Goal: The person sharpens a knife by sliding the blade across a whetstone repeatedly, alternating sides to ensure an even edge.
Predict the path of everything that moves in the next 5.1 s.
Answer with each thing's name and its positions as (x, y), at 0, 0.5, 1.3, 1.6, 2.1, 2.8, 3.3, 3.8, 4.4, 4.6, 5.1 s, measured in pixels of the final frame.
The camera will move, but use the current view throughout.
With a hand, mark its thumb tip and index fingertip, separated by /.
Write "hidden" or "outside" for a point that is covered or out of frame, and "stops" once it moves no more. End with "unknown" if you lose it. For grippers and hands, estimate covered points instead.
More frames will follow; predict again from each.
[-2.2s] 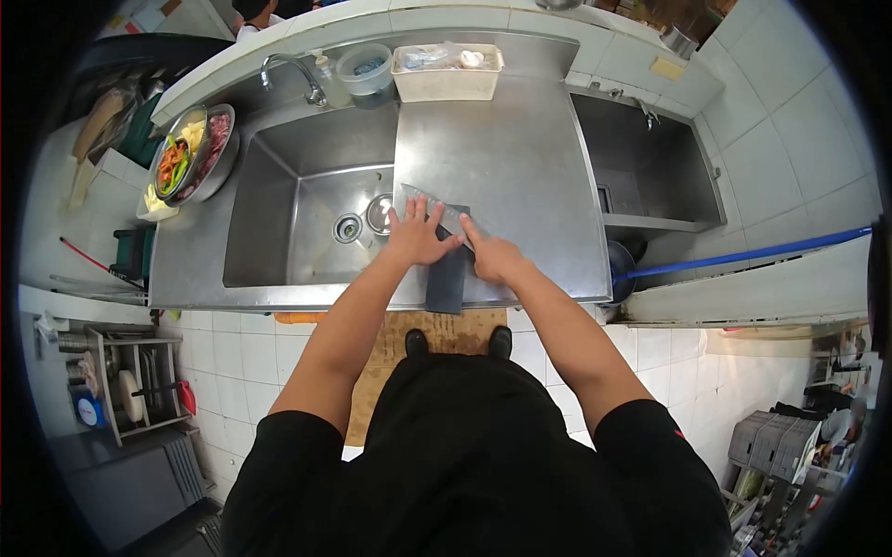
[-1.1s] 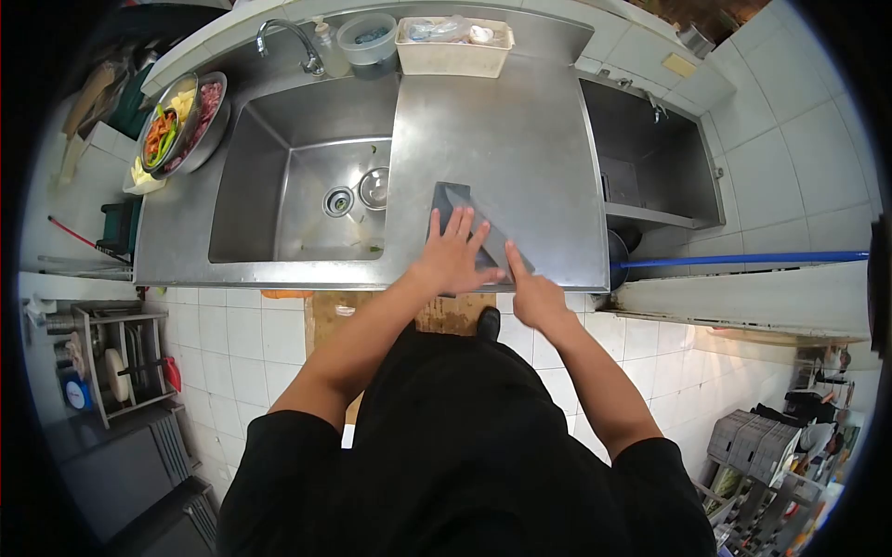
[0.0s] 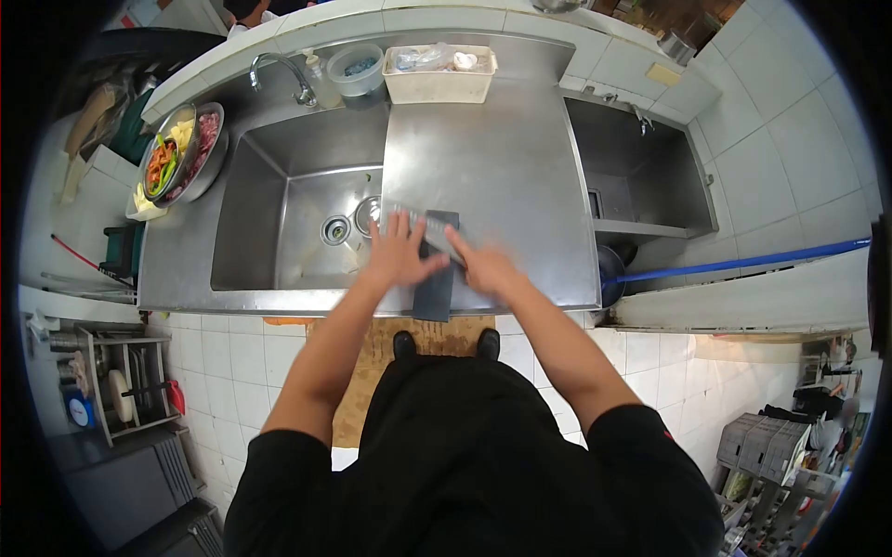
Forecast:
red-handled chef's knife: (446, 242) (449, 228) (505, 321) (504, 326) (489, 291) (500, 306) (502, 310) (501, 307) (485, 269) (476, 255) (453, 218)
left hand: (446, 261)/(418, 218) (455, 246)/(424, 205) (502, 333)/(474, 290) (510, 342)/(480, 295) (503, 310)/(467, 259) (511, 332)/(477, 280) (510, 335)/(480, 282) unknown
right hand: (470, 273)/(448, 229) (473, 257)/(452, 215) (514, 333)/(504, 324) (518, 341)/(504, 312) (500, 309)/(488, 281) (517, 328)/(502, 297) (519, 329)/(505, 300) (518, 325)/(503, 294) (497, 283)/(487, 255) (482, 272)/(473, 247) (458, 238)/(453, 216)

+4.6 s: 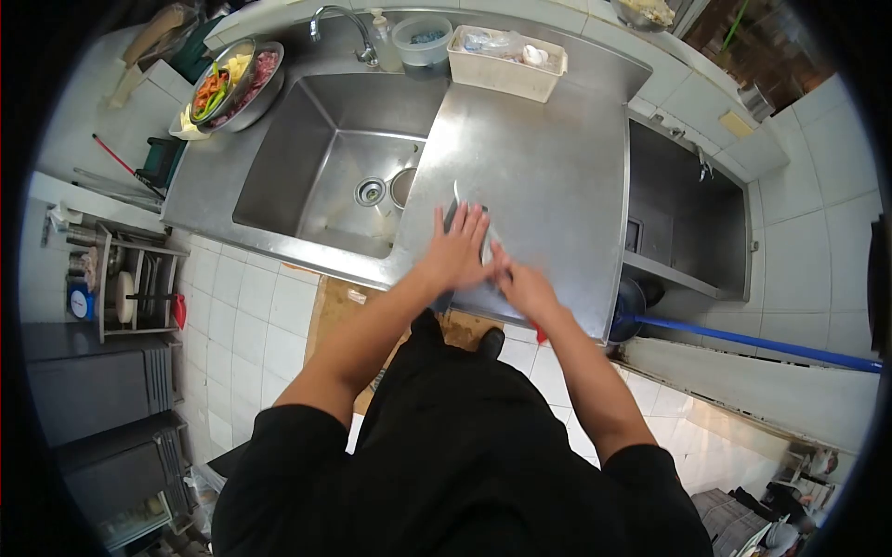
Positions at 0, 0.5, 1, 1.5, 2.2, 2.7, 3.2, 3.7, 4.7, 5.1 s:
red-handled chef's knife: (492, 256) (481, 213) (475, 198) (478, 219) (489, 221) (502, 243) (509, 260) (510, 263) (504, 256) (500, 261)
left hand: (504, 263)/(481, 213) (492, 220)/(466, 178) (487, 208)/(461, 165) (487, 227)/(463, 180) (496, 230)/(475, 182) (507, 260)/(489, 207) (515, 279)/(494, 221) (516, 276)/(496, 223) (506, 267)/(492, 216) (420, 147)/(419, 152)
right hand: (494, 275)/(493, 247) (480, 234)/(481, 210) (474, 220)/(475, 197) (478, 237)/(480, 211) (482, 235)/(486, 212) (501, 266)/(500, 236) (509, 284)/(508, 252) (512, 282)/(509, 251) (507, 271)/(508, 240) (504, 269)/(498, 240)

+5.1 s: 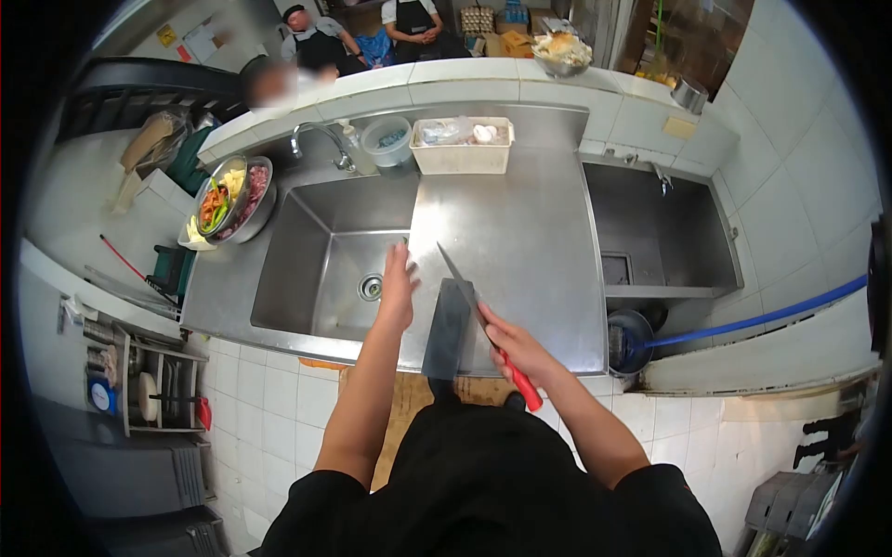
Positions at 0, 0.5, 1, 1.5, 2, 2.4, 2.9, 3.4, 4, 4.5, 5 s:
red-handled chef's knife: (484, 323) (487, 354) (505, 360) (515, 357) (517, 360) (514, 361) (506, 392) (494, 399) (488, 390) (488, 384) (492, 379)
left hand: (400, 242)/(402, 246) (428, 273)/(435, 283) (449, 281)/(450, 280) (477, 285)/(448, 263) (481, 281)/(450, 255) (473, 288)/(448, 262) (520, 400)/(495, 361) (496, 420)/(484, 369) (486, 409)/(480, 356) (486, 403)/(481, 352) (490, 396)/(483, 347)
right hand: (487, 328)/(479, 306) (499, 350)/(512, 388) (522, 352)/(532, 393) (537, 352)/(526, 390) (544, 353)/(519, 385) (542, 354)/(512, 377) (518, 406)/(506, 378) (504, 416)/(493, 381) (498, 405)/(495, 372) (495, 403)/(490, 372) (499, 394)/(491, 361)

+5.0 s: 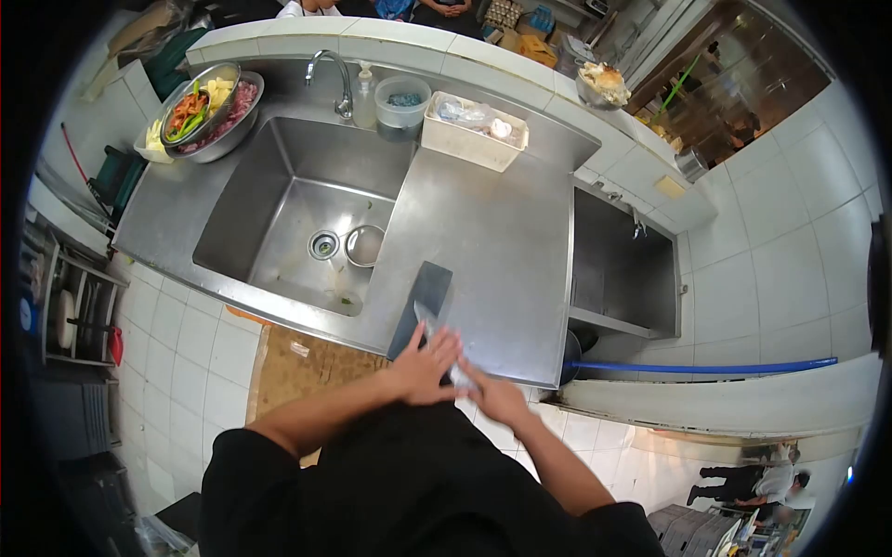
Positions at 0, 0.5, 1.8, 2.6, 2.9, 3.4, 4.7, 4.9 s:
red-handled chef's knife: (461, 376) (459, 374) (459, 330) (467, 335) (459, 394) (458, 392) (460, 304) (455, 379)
left hand: (461, 394)/(456, 343) (463, 393)/(456, 338) (471, 341)/(461, 293) (478, 350)/(468, 300) (461, 416)/(458, 360) (461, 408)/(458, 353) (473, 311)/(461, 269) (459, 395)/(455, 342)
right hand: (464, 391)/(461, 357) (461, 390)/(461, 357) (457, 348)/(460, 318) (467, 351)/(469, 321) (460, 416)/(458, 381) (461, 409)/(458, 371) (455, 317)/(463, 288) (453, 400)/(453, 364)

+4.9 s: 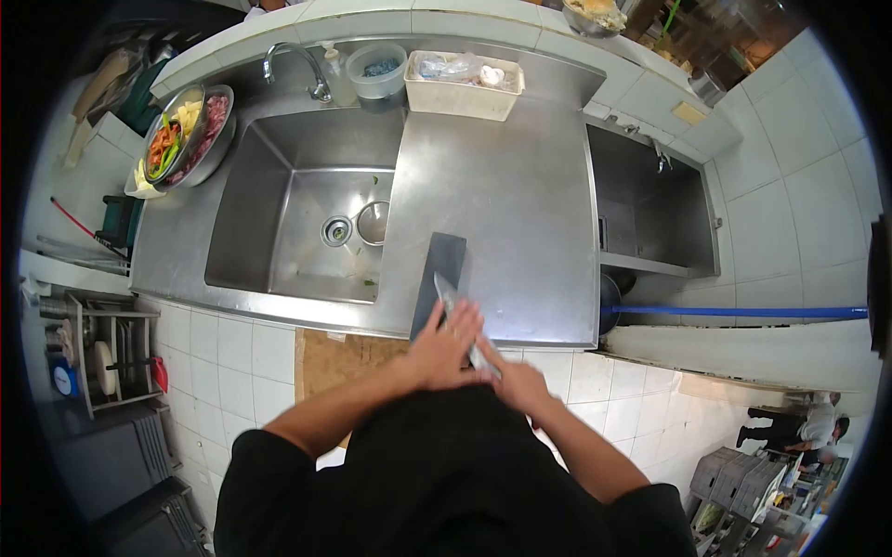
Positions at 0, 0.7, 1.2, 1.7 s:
red-handled chef's knife: (482, 355) (486, 311) (491, 324) (488, 317)
left hand: (487, 374)/(477, 315) (496, 327)/(482, 273) (501, 344)/(485, 287) unknown
right hand: (484, 377)/(479, 339) (491, 328)/(489, 294) (495, 346)/(491, 306) (491, 341)/(489, 304)

